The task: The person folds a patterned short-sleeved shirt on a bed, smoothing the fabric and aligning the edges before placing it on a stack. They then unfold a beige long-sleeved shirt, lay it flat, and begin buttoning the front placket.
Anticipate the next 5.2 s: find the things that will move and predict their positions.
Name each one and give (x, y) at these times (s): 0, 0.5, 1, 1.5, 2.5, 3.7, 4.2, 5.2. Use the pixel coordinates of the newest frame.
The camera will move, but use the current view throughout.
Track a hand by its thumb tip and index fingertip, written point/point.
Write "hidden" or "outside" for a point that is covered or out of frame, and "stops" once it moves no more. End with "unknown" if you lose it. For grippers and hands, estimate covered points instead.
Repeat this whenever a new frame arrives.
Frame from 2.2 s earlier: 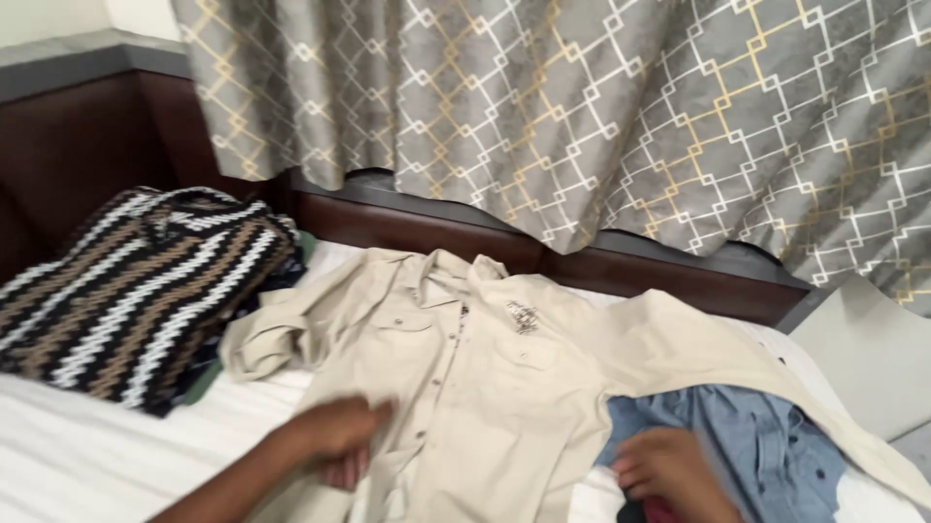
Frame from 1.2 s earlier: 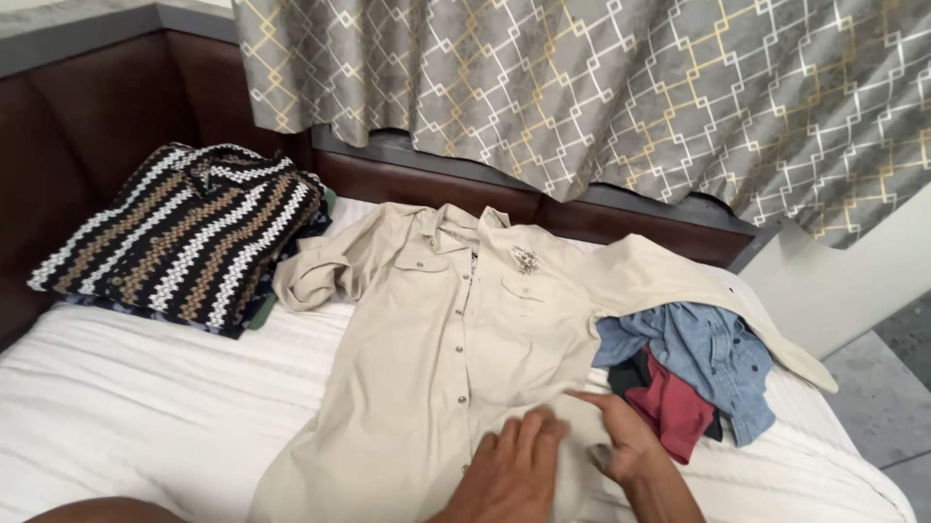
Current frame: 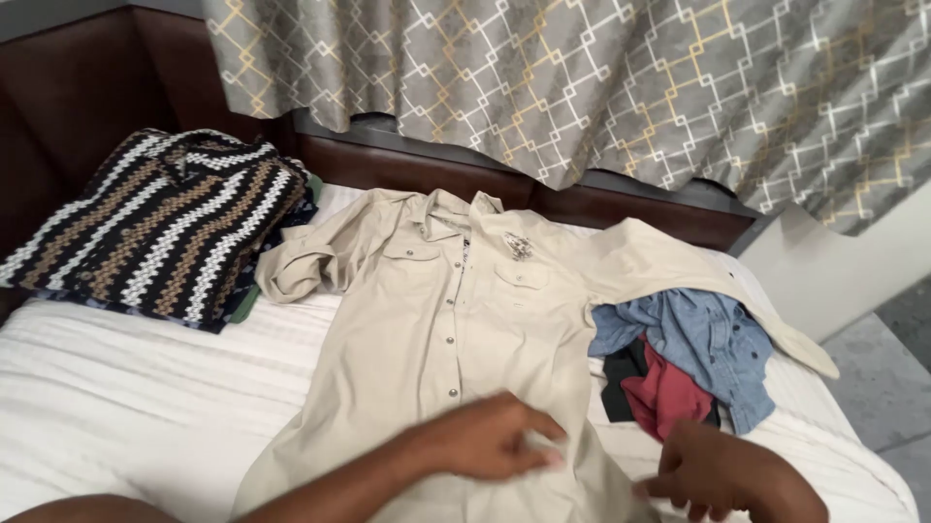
beige long-sleeved shirt: (451, 353) (452, 338) (441, 337) (440, 310) (446, 290) (435, 295) (415, 286) (438, 281)
left hand: (551, 469)/(555, 444) (337, 389)/(301, 414) (293, 472)/(278, 468) (286, 284)/(296, 304) (332, 276)/(316, 263) (14, 122)/(29, 135) outside/(15, 103) (146, 158)/(159, 151)
right hand: (644, 491)/(675, 486) (436, 383)/(453, 349) (439, 392)/(455, 386) (403, 280)/(411, 273) (398, 287)/(421, 261) stops

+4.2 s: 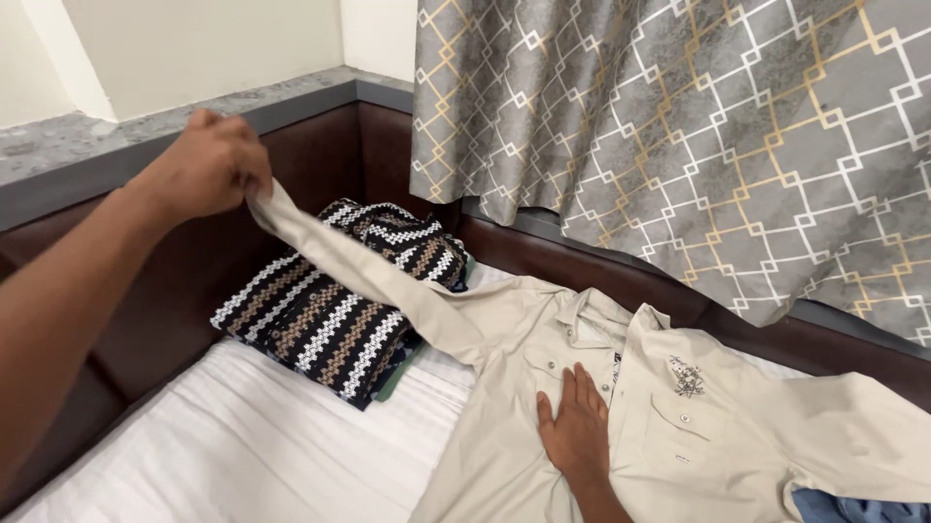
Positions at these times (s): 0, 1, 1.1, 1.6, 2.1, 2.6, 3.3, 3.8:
beige long-sleeved shirt: (605, 439) (607, 415) (608, 419) (609, 418) (610, 414) (614, 420) (618, 415) (598, 417)
left hand: (259, 179)/(270, 179) (343, 227)/(354, 221) (329, 220)/(334, 207) (399, 263)/(396, 264) (374, 250)/(353, 237) (310, 211)/(292, 216) (457, 267)/(446, 262) (559, 328)/(581, 326)
right hand: (543, 396)/(571, 371) (542, 394)/(569, 367) (541, 394)/(569, 367) (542, 392)/(570, 364) (544, 391)/(572, 365) (545, 394)/(575, 366) (547, 391)/(577, 365) (689, 340)/(684, 329)

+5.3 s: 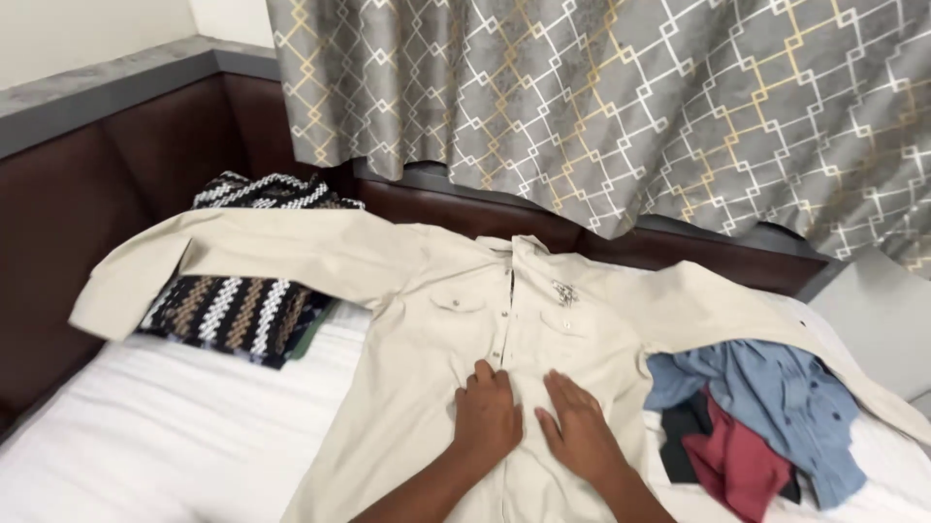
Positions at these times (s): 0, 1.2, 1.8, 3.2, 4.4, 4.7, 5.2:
beige long-sleeved shirt: (495, 370) (503, 384) (503, 373) (504, 362) (501, 330) stops
left hand: (520, 415)/(500, 392) (518, 390)/(498, 406) (534, 439)/(506, 449) (483, 411)/(484, 405) (500, 260)/(507, 247) stops
right hand: (541, 417)/(548, 384) (539, 409)/(552, 387) (561, 400)/(596, 377) (525, 382)/(539, 348) (527, 272)/(534, 272) (527, 275)/(537, 270) (518, 278)/(532, 268)

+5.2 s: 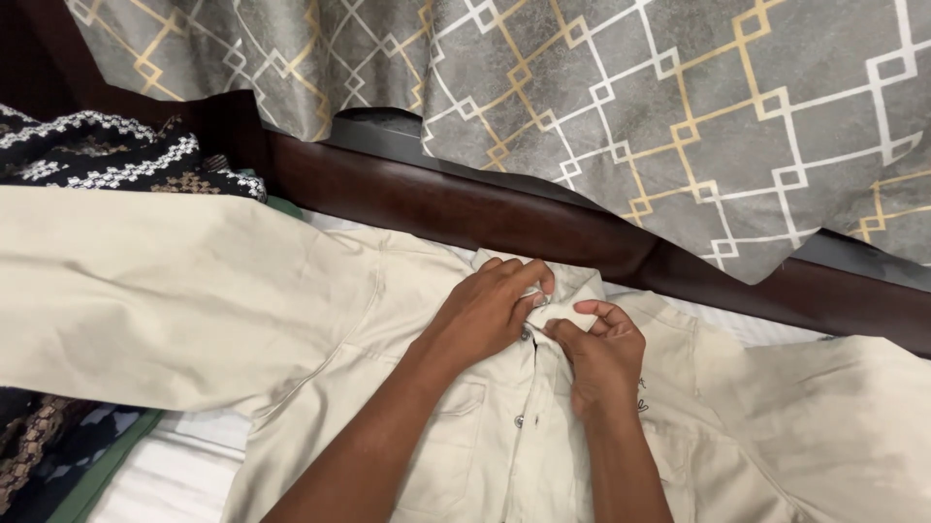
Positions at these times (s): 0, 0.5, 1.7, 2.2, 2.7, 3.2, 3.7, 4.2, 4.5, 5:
beige long-sleeved shirt: (521, 421) (525, 418) (513, 408) (515, 409) (513, 408) stops
left hand: (536, 298)/(540, 285) (532, 307)/(538, 290) (512, 286)/(517, 287) (519, 279)/(523, 279) (525, 286)/(521, 291) (527, 286)/(520, 294) (521, 277)/(513, 294) (520, 275)/(515, 282) (528, 278)/(517, 294) (530, 300)/(527, 294)
right hand: (554, 322)/(578, 305) (548, 317)/(575, 304) (524, 300)/(553, 284) (528, 296)/(552, 282) (532, 290)/(564, 289) (535, 302)/(571, 294) (521, 295)/(555, 291) (525, 293)/(547, 284) (526, 290)/(549, 284) (541, 298)/(567, 283)

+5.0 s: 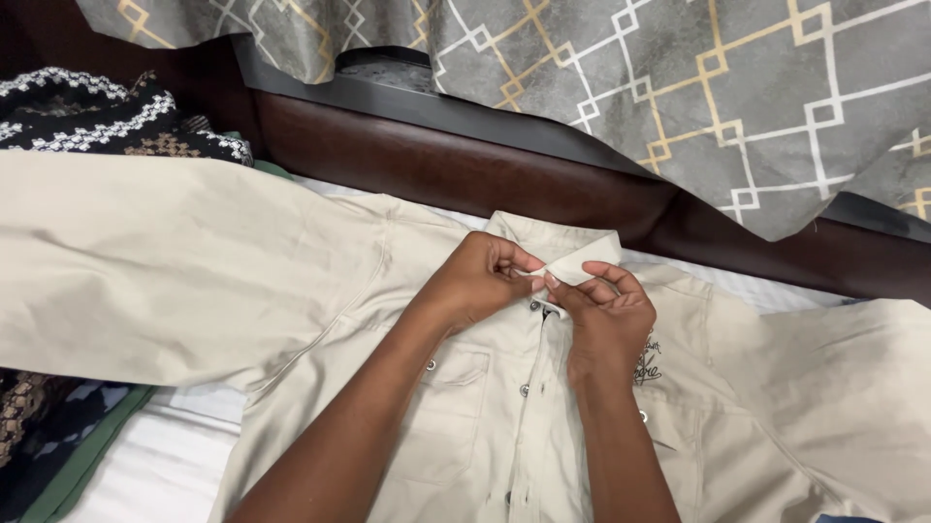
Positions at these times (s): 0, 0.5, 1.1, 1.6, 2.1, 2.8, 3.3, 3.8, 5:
left hand: (545, 283)/(541, 276) (542, 286)/(533, 278) (534, 257)/(530, 231) (534, 280)/(547, 221) (517, 293)/(523, 256) (512, 313)/(521, 311) (526, 307)/(536, 303) (543, 303)/(543, 296) (550, 305)/(540, 309)
right hand: (558, 280)/(585, 265) (546, 288)/(571, 271) (573, 269)/(591, 253) (531, 318)/(558, 340) (534, 319)/(569, 325) (520, 324)/(556, 334) (547, 313)/(566, 327) (568, 311)/(573, 310) (551, 315)/(549, 317)

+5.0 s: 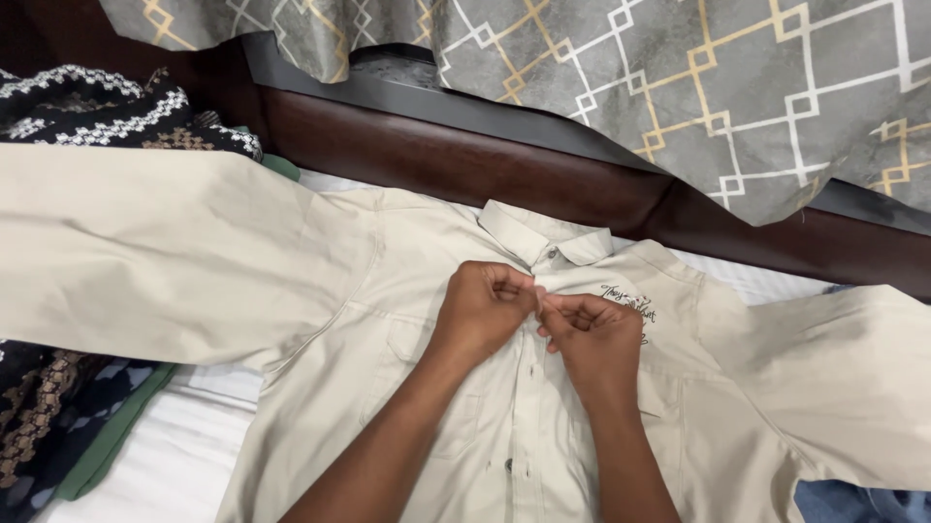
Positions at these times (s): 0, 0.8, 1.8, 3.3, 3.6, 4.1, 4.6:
beige long-sleeved shirt: (525, 385) (526, 386) (535, 435) (523, 446) (520, 432) (524, 441) (525, 446)
left hand: (543, 291)/(534, 295) (525, 296)/(524, 286) (512, 384)/(523, 365) (534, 388)/(529, 372) (527, 374)/(525, 367) (521, 374)/(525, 367) (527, 381)/(512, 375)
right hand: (544, 301)/(542, 303) (542, 316)/(543, 334) (539, 389)/(555, 373) (556, 394)/(535, 376) (543, 387)/(532, 368) (532, 385)/(535, 377) (532, 382)/(534, 373)

